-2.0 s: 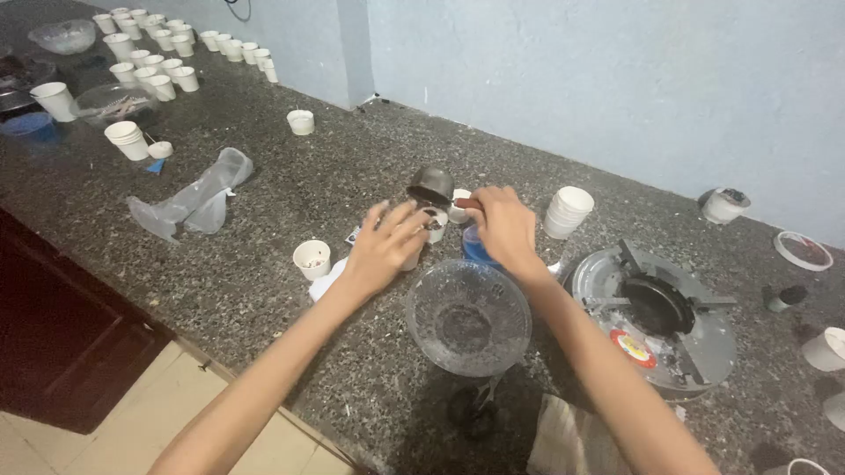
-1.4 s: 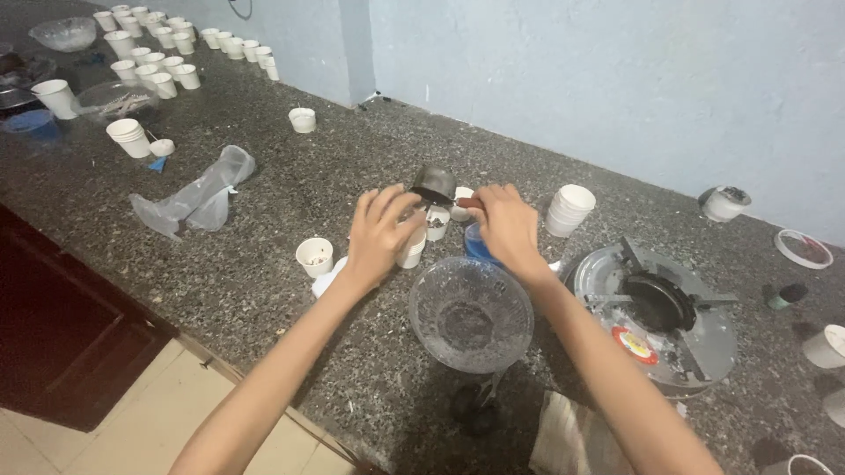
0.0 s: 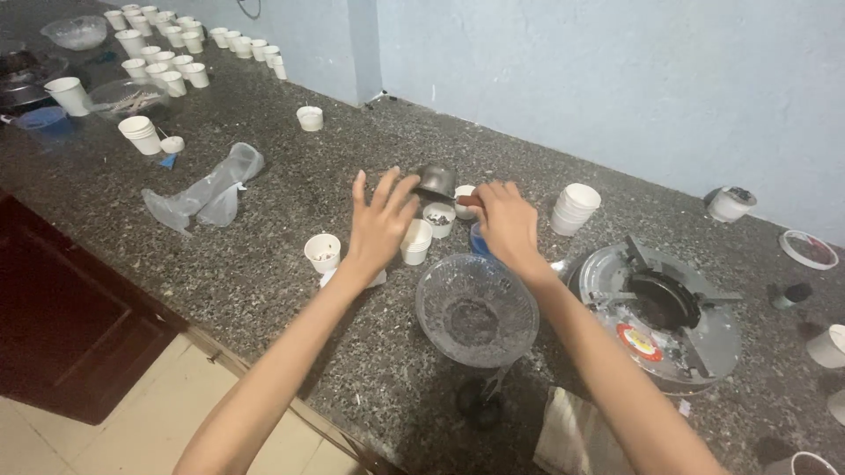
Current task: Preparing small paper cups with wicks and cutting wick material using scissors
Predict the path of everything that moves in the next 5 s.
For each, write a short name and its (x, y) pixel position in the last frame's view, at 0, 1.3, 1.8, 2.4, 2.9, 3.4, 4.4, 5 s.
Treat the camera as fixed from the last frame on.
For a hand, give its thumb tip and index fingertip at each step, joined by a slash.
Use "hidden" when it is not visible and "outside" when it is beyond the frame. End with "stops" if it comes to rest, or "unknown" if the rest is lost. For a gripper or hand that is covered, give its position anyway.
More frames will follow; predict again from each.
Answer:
small metal pot with wooden handle: (437, 185) (443, 180) (442, 179) (453, 175) (455, 175) (456, 176) (444, 177) (488, 166)
left hand: (412, 206)/(416, 201) (413, 225)/(409, 223) (425, 218)/(423, 216) (432, 228)/(431, 223) (433, 217)/(427, 221) (434, 225)/(428, 223) (427, 220)/(428, 214) (414, 213)/(408, 217)
right hand: (470, 208)/(476, 201) (476, 206)/(483, 200) (471, 208)/(479, 203) (481, 204)/(490, 201) (484, 206)/(493, 201) (485, 205)/(494, 200) (477, 205)/(486, 200) (520, 195)/(520, 207)

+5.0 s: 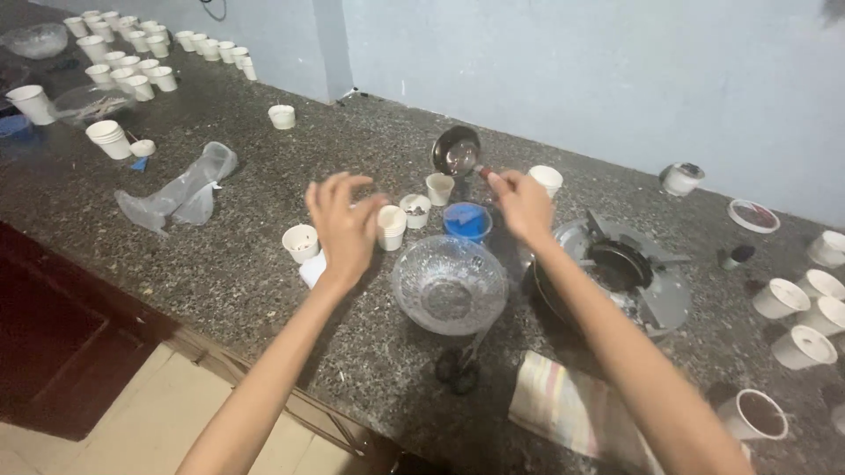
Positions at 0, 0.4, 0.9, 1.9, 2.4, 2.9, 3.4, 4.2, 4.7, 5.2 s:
small metal pot with wooden handle: (457, 152) (551, 204) (672, 252) (649, 250) (636, 253) (636, 255) (641, 264) (650, 269) stops
small metal spoon: (412, 182) (462, 175) (646, 247) hidden hidden hidden hidden hidden hidden hidden
left hand: (387, 199)/(382, 203) (421, 178)/(420, 182) (639, 243)/(626, 246) (572, 329)/(547, 322) (567, 321)/(553, 321) (582, 331)/(568, 334) (587, 338)/(561, 331) (664, 388)/(652, 360) (749, 438)/(753, 422) (730, 429)/(740, 418)
right hand: (489, 178)/(490, 190) (607, 214)/(598, 237) (723, 272)/(709, 295) (678, 286)/(650, 303) (667, 290)/(642, 306) (662, 290)/(644, 307) (670, 289)/(654, 311) outside (805, 429)/(805, 422) (784, 414)/(786, 418)

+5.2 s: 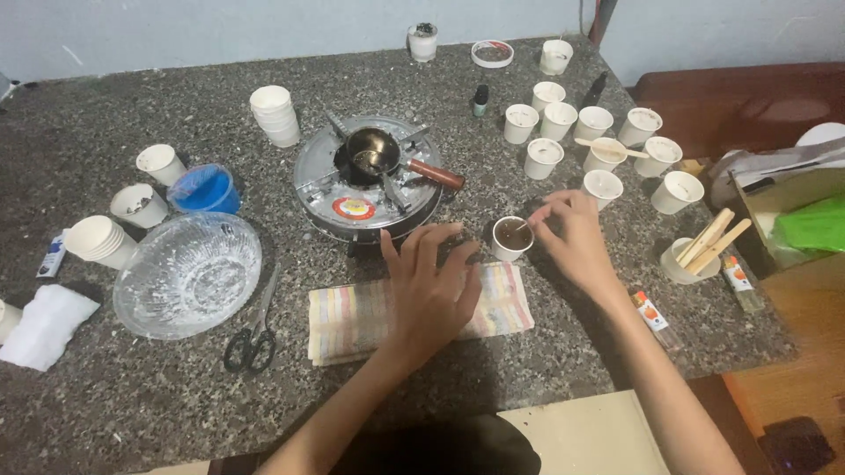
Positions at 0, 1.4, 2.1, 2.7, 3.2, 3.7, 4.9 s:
paper cup of dark brown wax: (512, 237) (512, 237) (512, 237) (510, 237) (509, 236) (511, 235) (544, 194)
left hand: (472, 264)/(473, 251) (459, 265)/(454, 251) (460, 263)/(454, 251) (457, 266)/(455, 255) (457, 270)/(455, 258) (457, 274)/(453, 254) (448, 275)/(452, 260)
right hand: (531, 220)/(535, 222) (518, 223)/(524, 220) (529, 210)/(530, 217) (492, 257)/(536, 193) (494, 256)/(530, 194) (496, 252)/(531, 187) (528, 208)/(567, 147)

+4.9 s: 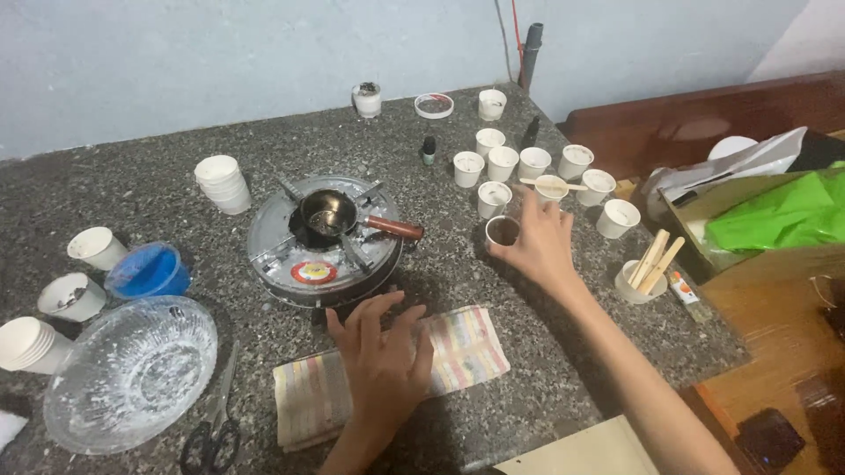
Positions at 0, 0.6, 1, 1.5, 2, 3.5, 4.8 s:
right hand: (489, 248)/(516, 188) (495, 240)/(519, 190) (489, 243)/(523, 191) (533, 232)/(543, 227) (524, 221)/(536, 208) (520, 200)/(523, 197) (510, 214)/(517, 208)

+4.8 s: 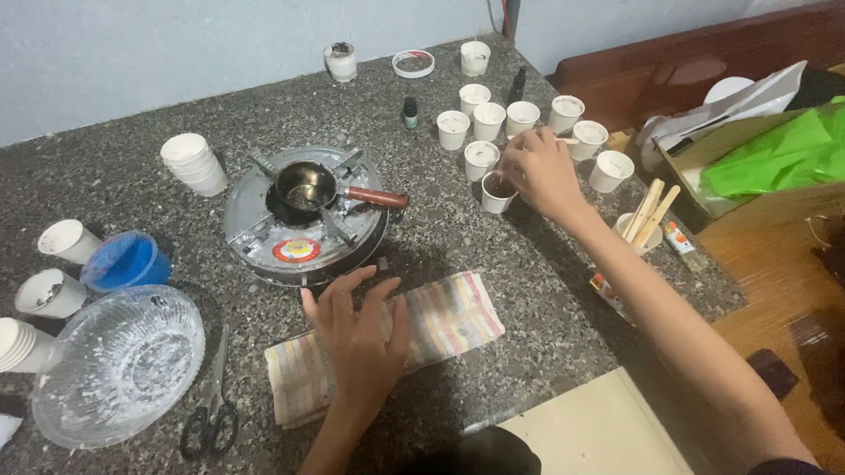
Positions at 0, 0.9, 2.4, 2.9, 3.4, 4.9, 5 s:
left hand: (398, 298)/(396, 284) (395, 297)/(397, 285) (457, 235)/(460, 224) (472, 207)/(472, 196) (460, 212)/(458, 200) (466, 214)/(464, 200) (465, 214)/(465, 201)
right hand: (499, 173)/(505, 166) (500, 180)/(508, 171) (525, 170)/(511, 164) (511, 191)/(516, 181) (502, 178)/(506, 173) (497, 173)/(503, 170) (498, 172)/(503, 169)

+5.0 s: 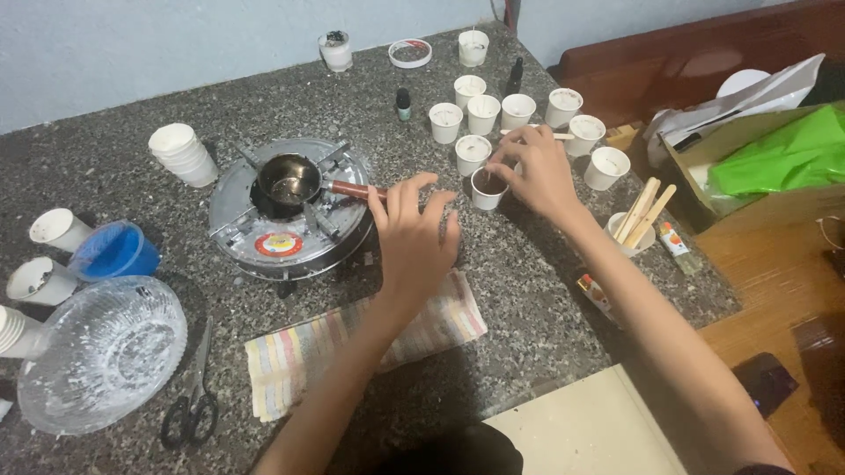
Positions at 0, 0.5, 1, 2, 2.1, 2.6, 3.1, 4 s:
right hand: (491, 169)/(496, 165) (519, 163)/(506, 154) (521, 171)/(499, 167) (492, 172)/(497, 169) (493, 172)/(499, 170) (495, 166)/(503, 166) (496, 179)/(502, 171) (488, 168)/(497, 163)

